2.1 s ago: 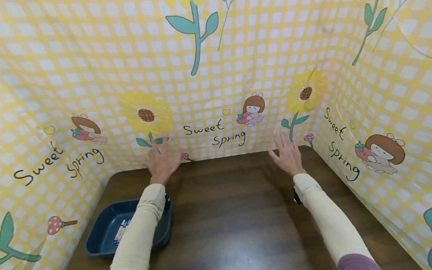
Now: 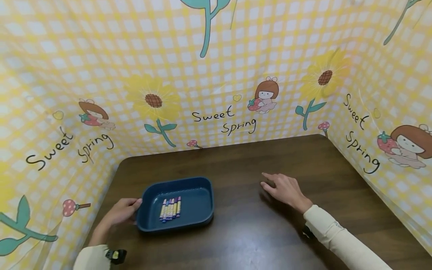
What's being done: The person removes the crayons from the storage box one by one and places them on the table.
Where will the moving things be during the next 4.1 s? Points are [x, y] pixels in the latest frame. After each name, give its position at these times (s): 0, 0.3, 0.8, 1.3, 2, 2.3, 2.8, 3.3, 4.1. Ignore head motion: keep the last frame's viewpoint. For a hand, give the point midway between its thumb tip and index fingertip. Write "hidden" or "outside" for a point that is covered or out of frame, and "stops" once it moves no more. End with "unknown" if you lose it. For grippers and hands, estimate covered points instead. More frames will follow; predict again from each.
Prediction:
dark blue storage box: [175, 204] [201, 200] [219, 197] stops
pink crayon: [179, 206] [201, 203] [217, 201] [219, 201] [219, 201] [219, 201] [219, 201] [218, 202] [223, 202]
purple crayon: [175, 208] [198, 204] [214, 201] stops
pale peach crayon: [172, 208] [194, 204] [211, 202] stops
left hand: [138, 202] [162, 196] [179, 194] [180, 190] [181, 193] stops
right hand: [253, 178] [250, 180] [253, 179] [251, 165] [214, 188] [212, 195] [211, 198] [209, 203] [214, 201]

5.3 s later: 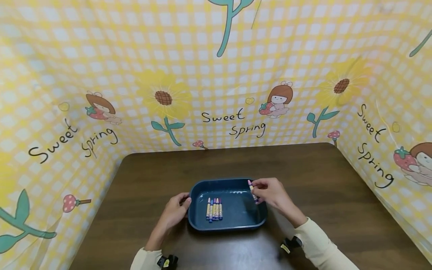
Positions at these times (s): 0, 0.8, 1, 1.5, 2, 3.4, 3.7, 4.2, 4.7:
pink crayon: [253, 191] [280, 189] [283, 190] [294, 190] [300, 194] [299, 208] stops
right hand: [243, 188] [269, 184] [273, 185] [284, 184] [290, 188] [289, 207] [290, 207] [292, 203] [284, 191]

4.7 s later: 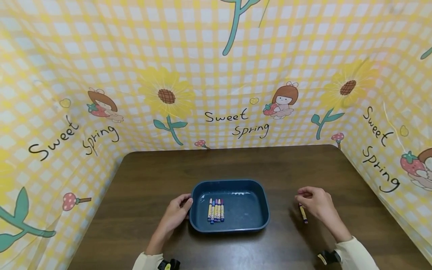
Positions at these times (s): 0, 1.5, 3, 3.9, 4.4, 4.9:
purple crayon: [223, 211] [223, 211] [223, 211] [223, 208] [231, 207] [238, 203]
right hand: [288, 193] [220, 194] [214, 204] [218, 210] [222, 205] [228, 199]

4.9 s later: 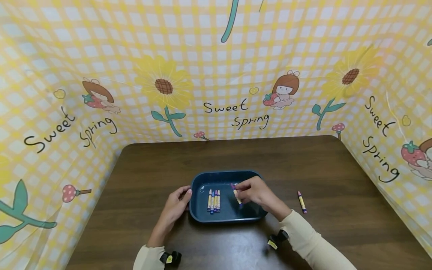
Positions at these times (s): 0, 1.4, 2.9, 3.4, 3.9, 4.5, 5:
purple crayon: [237, 195] [295, 185] [308, 200] [308, 201] stops
right hand: [227, 191] [286, 181] [299, 198] [298, 198] [297, 199] [300, 188] [285, 172]

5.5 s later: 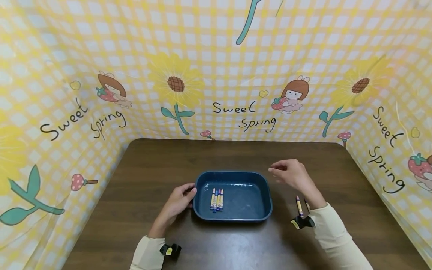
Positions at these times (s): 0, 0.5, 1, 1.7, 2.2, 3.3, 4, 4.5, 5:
pale peach crayon: [221, 200] [221, 200] [221, 200] [221, 200] [221, 200] [223, 197] [236, 194] [256, 183] [281, 178]
right hand: [262, 169] [229, 175] [211, 187] [216, 191] [215, 195] [217, 197] [227, 190] [247, 180] [272, 175]

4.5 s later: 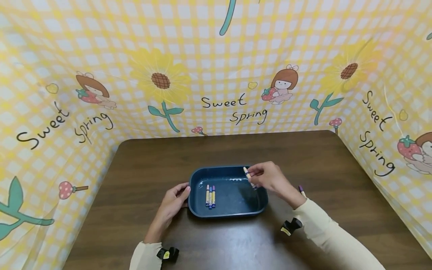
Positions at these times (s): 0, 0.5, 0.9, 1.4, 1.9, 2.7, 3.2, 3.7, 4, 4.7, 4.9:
pale peach crayon: [250, 178] [274, 171] [293, 172] [308, 182] [312, 191] [311, 195] [310, 195] [307, 196] stops
right hand: [240, 176] [265, 168] [283, 169] [298, 179] [301, 187] [301, 193] [302, 194] [301, 185] [294, 180] [281, 172] [277, 170]

